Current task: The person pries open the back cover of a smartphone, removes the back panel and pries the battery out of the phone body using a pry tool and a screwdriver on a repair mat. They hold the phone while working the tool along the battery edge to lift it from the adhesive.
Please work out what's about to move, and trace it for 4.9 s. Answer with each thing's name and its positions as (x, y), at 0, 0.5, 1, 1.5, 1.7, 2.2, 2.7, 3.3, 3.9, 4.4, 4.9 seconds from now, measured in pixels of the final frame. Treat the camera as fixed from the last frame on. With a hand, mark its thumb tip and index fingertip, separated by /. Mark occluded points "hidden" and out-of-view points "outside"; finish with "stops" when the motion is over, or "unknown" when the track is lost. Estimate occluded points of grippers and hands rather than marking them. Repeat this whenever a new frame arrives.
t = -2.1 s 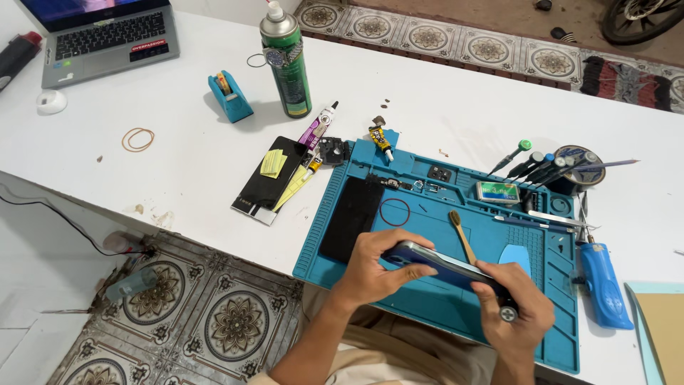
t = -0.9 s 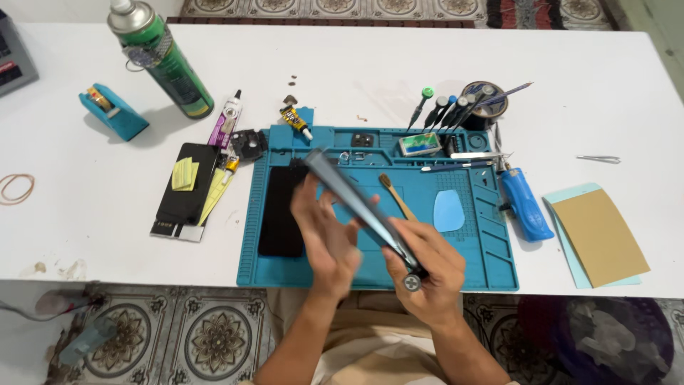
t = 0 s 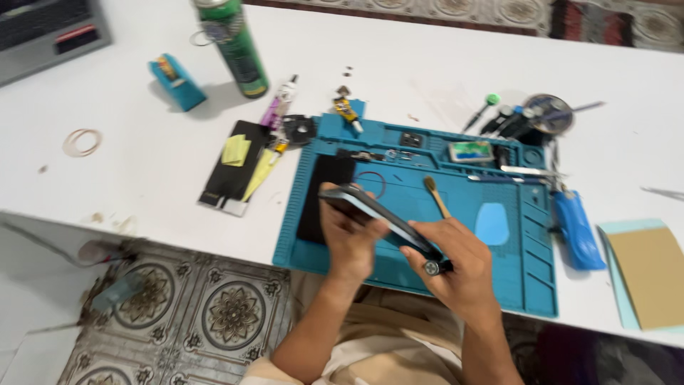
dark smartphone with silver frame: (383, 224) (419, 223) (438, 218) (441, 215) (448, 216) (460, 210) (456, 206) (475, 212) (471, 223) (447, 225) (435, 233)
dark screwdriver with silver cap: (433, 267) (464, 278) (471, 254) (477, 239) (477, 242) (483, 241) (474, 233) (493, 239) (493, 250) (484, 251) (470, 257)
left hand: (383, 221)/(352, 192) (432, 230)/(393, 205) (453, 227)/(411, 206) (450, 225)/(416, 202) (447, 225)/(438, 198) (477, 214)/(470, 198) (472, 210)/(469, 191) (500, 226)/(494, 207) (473, 233)/(482, 208) (454, 228)/(458, 216) (429, 242)/(424, 225)
right hand: (405, 247)/(415, 227) (435, 247)/(441, 229) (451, 237)/(458, 217) (467, 224)/(463, 206) (457, 228)/(460, 204) (484, 243)/(474, 208) (469, 235)/(470, 206) (477, 223)/(489, 217) (482, 220)/(488, 215) (456, 225)/(464, 216) (451, 240)/(457, 230)

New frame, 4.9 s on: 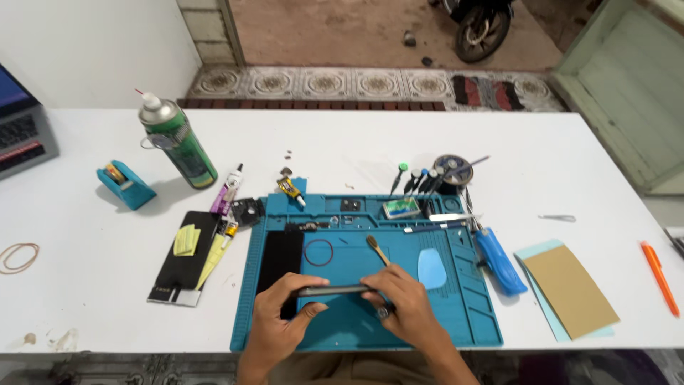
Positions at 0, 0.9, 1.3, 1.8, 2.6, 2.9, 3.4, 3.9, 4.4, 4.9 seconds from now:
dark smartphone with silver frame: (337, 290) (358, 298) (353, 271) (347, 276) (337, 278) (320, 280) (296, 286) (290, 287) (287, 284) (284, 282)
bright blue smartphone: (280, 265) (280, 265) (280, 265) (280, 265) (281, 279) (266, 279) (269, 280) (244, 285) (285, 278) (339, 287)
dark screwdriver with silver cap: (384, 311) (399, 291) (410, 287) (407, 265) (353, 284) hidden hidden hidden hidden (406, 265)
left hand: (327, 303)/(319, 283) (348, 326)/(364, 284) (341, 277)/(338, 260) (351, 289)/(324, 268) (294, 296)/(262, 271) (281, 293)/(258, 265) (282, 293)/(262, 265) (260, 294)/(241, 272) (275, 303)/(300, 252) (355, 288)/(347, 269)
right hand: (362, 296)/(363, 282) (380, 280)/(396, 257) (400, 264)/(413, 253) (390, 260)/(399, 257) (333, 286)/(363, 287) (314, 290)/(345, 288) (295, 324)/(327, 301) (291, 336)/(321, 304) (317, 304)/(312, 288) (412, 275)/(413, 259)

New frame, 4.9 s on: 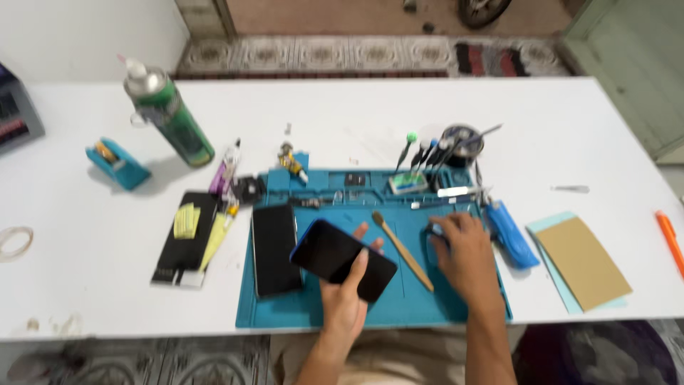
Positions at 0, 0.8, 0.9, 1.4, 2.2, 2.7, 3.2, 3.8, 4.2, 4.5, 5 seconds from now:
bright blue smartphone: (343, 260) (354, 280) (361, 281) (365, 281) (371, 286) (373, 287) (371, 286) (368, 288) (367, 292) (364, 289) (388, 286)
dark screwdriver with silver cap: (435, 229) (448, 226) (453, 241) stops
light blue plastic pry card: (446, 237) (454, 241) (435, 252) (388, 247) (395, 266) (402, 265) (397, 263) (394, 260) (386, 262) (393, 283) (420, 300)
left hand: (363, 260)/(352, 238) (329, 271)/(356, 248) (344, 272)/(358, 248) (360, 278)/(362, 252) (376, 286)/(368, 264) (382, 287)/(367, 261) (378, 288)/(366, 261) (374, 288)/(364, 263) (368, 285)/(363, 268) (361, 282)/(361, 262) (387, 286)/(374, 246)
right hand: (432, 243)/(434, 224) (445, 241)/(454, 237) (430, 244)/(433, 242) (379, 256)/(374, 233) (385, 268)/(386, 263) (386, 268)/(387, 257) (379, 265)/(383, 258) (375, 263)/(378, 254) (367, 266)/(371, 259) (375, 289)/(378, 280) (404, 299)/(407, 297)

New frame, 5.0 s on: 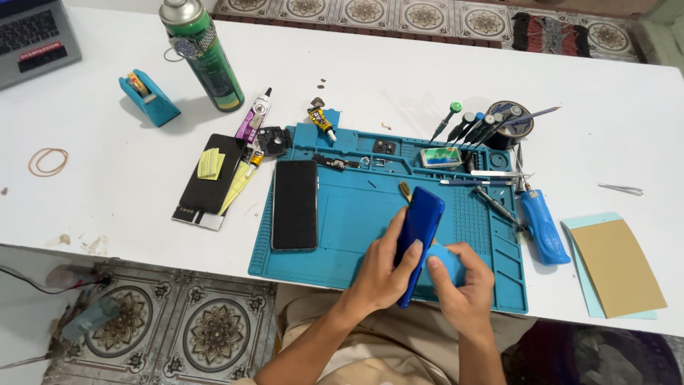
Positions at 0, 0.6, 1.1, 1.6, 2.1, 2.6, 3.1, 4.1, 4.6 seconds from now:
bright blue smartphone: (418, 244) (354, 232) (349, 225) (349, 224) (350, 230) (360, 236) (352, 239) (337, 232) (335, 233)
dark screwdriver with silver cap: (498, 207) (498, 207) (498, 207) (498, 207) (498, 211) (504, 214) (510, 219) stops
light blue plastic pry card: (442, 265) (382, 291) (379, 299) (426, 254) (446, 266) stops
left hand: (418, 243)/(407, 205) (342, 226)/(368, 202) (336, 212)/(360, 225) (335, 217)/(362, 229) (339, 223)/(367, 229) (347, 227)/(374, 233) (353, 240)/(368, 230) (349, 234)/(349, 223) (351, 235)/(350, 229)
right hand: (429, 260)/(433, 259) (372, 285)/(375, 279) (367, 294)/(375, 290) (418, 249)/(420, 237) (496, 242)/(522, 228) (497, 248)/(512, 241) (447, 262)/(473, 241) (390, 276)/(389, 270) (384, 278)/(383, 268)

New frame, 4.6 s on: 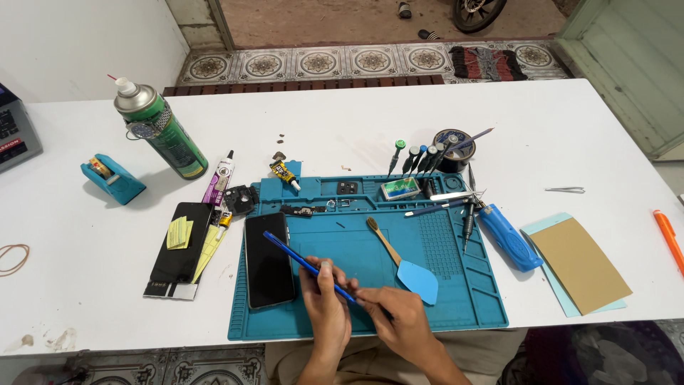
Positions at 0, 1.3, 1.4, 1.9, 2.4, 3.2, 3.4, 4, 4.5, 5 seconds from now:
bright blue smartphone: (310, 267) (298, 301) (301, 302) (307, 304) (313, 291) (324, 275) (335, 278) (383, 288) (371, 265) (360, 270)
thin translucent pry pick: hidden (363, 283) (365, 281) hidden hidden hidden hidden (415, 254) (400, 231) (378, 227)
left hand: (325, 266)/(324, 261) (336, 304)/(303, 257) (338, 302)/(308, 259) (329, 304)/(327, 271) (325, 293)/(340, 264) (335, 270)/(346, 250) (352, 274)/(353, 259) (376, 278)/(371, 256) (369, 286)/(360, 252) (371, 281)/(366, 257)
right hand: (363, 302)/(360, 292) (358, 305)/(357, 283) (358, 295)/(366, 306) (361, 288)/(366, 296) (366, 278)/(370, 290) (369, 275)/(377, 280) (379, 272)/(386, 273) (404, 268)/(416, 235) (379, 265)/(410, 226) (372, 236)/(377, 251)

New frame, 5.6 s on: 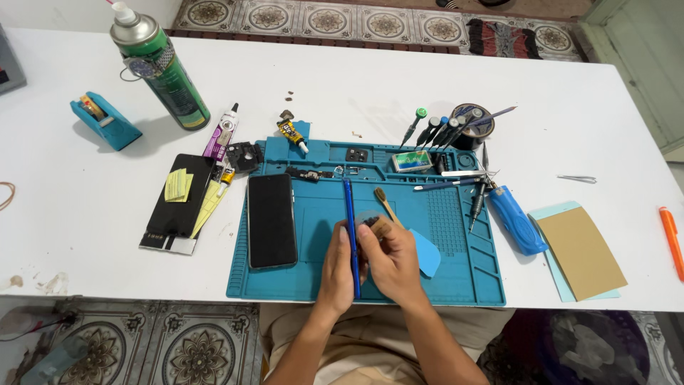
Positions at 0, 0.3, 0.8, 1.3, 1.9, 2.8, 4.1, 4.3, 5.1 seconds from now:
bright blue smartphone: (352, 238) (354, 240) (353, 240) (352, 240) (340, 238) (341, 239) (335, 244) (334, 245) (328, 243)
thin translucent pry pick: (370, 224) (371, 221) (370, 229) (369, 234) (359, 246) (359, 257) (359, 300) hidden hidden
left hand: (339, 230)/(365, 229) (341, 233)/(366, 233) (341, 233)/(366, 232) (339, 235)/(364, 229) (327, 231)/(356, 225) (329, 233)/(357, 227) (322, 240)/(349, 236) (321, 236)/(347, 232) (315, 242)/(340, 234)
right hand: (361, 228)/(359, 244) (372, 224)/(369, 240) (367, 237)/(369, 247) (365, 242)/(367, 252) (356, 252)/(364, 266) (358, 267)/(365, 273) (355, 303)/(355, 296) (353, 300)/(355, 293) (358, 294)/(353, 286)

